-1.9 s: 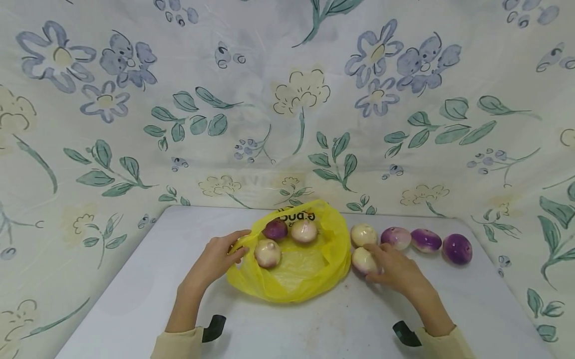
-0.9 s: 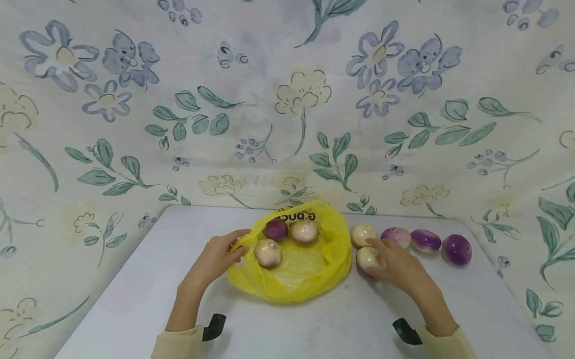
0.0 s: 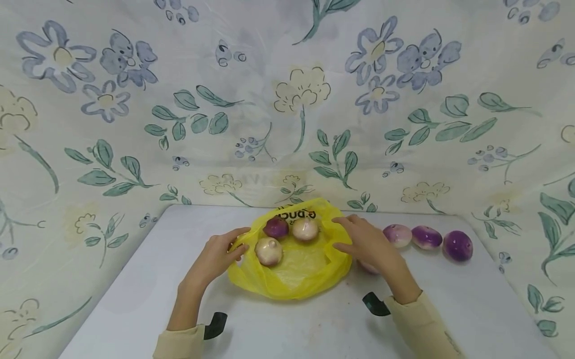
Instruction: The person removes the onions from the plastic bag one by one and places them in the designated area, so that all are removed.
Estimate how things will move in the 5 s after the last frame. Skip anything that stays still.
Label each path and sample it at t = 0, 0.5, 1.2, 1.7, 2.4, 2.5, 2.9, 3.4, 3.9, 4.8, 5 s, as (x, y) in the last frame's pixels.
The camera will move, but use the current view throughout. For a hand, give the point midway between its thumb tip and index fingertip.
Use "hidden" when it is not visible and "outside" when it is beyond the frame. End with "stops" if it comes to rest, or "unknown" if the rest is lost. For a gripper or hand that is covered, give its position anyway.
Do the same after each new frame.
cream white onion: (305, 228) (305, 228) (305, 228) (303, 229) (301, 234) (301, 235) (300, 239) (301, 243) (302, 242) (325, 238) (330, 239)
right hand: (318, 233) (302, 233) (290, 229) (287, 227) (285, 227) (284, 229) (283, 236) (282, 240) (283, 238) (307, 238) (312, 239)

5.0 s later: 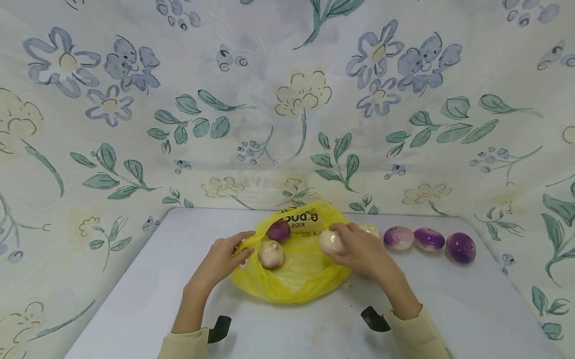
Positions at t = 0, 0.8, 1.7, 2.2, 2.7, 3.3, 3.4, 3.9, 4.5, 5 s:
cream white onion: (332, 241) (357, 244) (389, 244) (399, 252) (404, 257) (405, 263) stops
right hand: (314, 241) (339, 244) (372, 244) (380, 252) (385, 256) (387, 262) (387, 262) (387, 262) (389, 263) (391, 259)

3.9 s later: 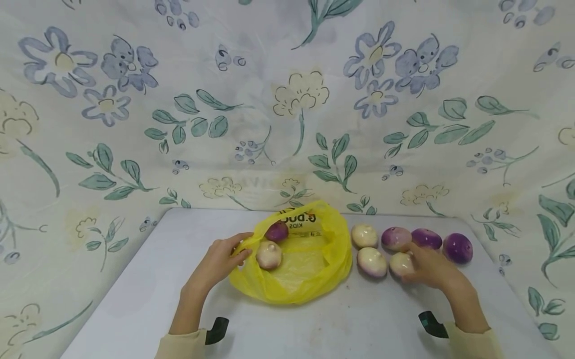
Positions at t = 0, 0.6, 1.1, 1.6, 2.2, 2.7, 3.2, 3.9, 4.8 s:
right hand: (385, 263) (386, 264) (388, 259) (384, 248) (369, 241) (345, 234) (322, 236) (302, 245) (274, 249)

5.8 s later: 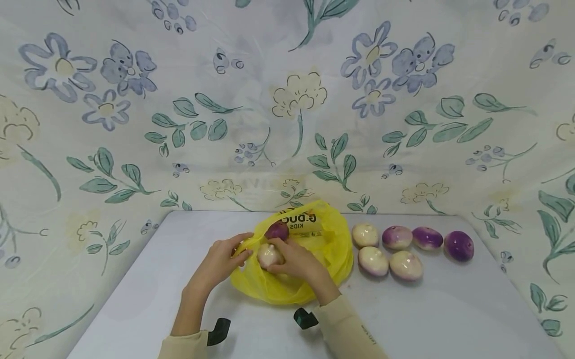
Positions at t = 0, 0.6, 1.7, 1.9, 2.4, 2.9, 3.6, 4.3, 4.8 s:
white onion with purple patches: (270, 256) (270, 257) (287, 261) (289, 259) (301, 257) (320, 250) (351, 245) (382, 240) (414, 240)
right hand: (252, 253) (255, 256) (268, 259) (272, 257) (283, 258) (302, 251) (331, 246) (364, 240) (392, 238)

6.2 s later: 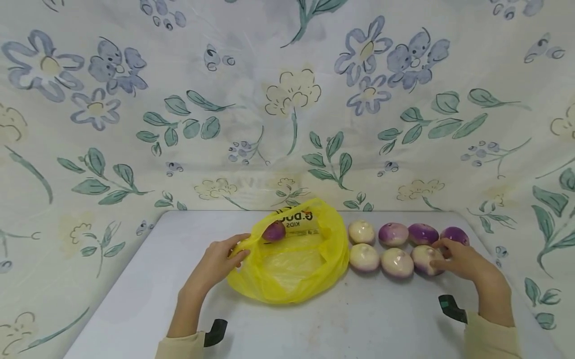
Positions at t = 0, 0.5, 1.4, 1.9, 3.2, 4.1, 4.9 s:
right hand: (413, 254) (412, 247) (390, 239) (372, 238) (323, 247) (282, 240) (267, 229)

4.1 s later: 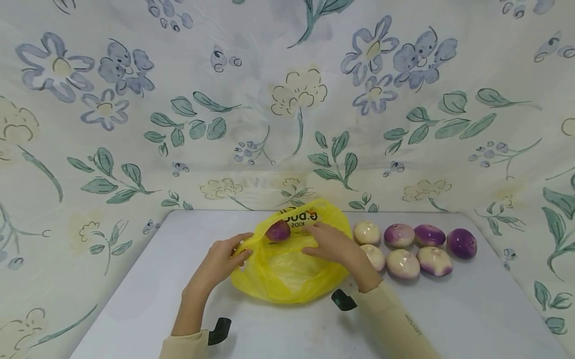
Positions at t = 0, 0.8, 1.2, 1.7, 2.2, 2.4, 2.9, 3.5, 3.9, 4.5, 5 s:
dark purple onion: (279, 231) (279, 231) (278, 232) (279, 231) (280, 231) (280, 233) (283, 243) (283, 239) (289, 239) (309, 232) (332, 234)
right hand: (287, 240) (272, 229) (269, 226) (262, 228) (264, 229) (265, 232) (268, 244) (268, 238) (275, 236) (294, 230) (317, 233)

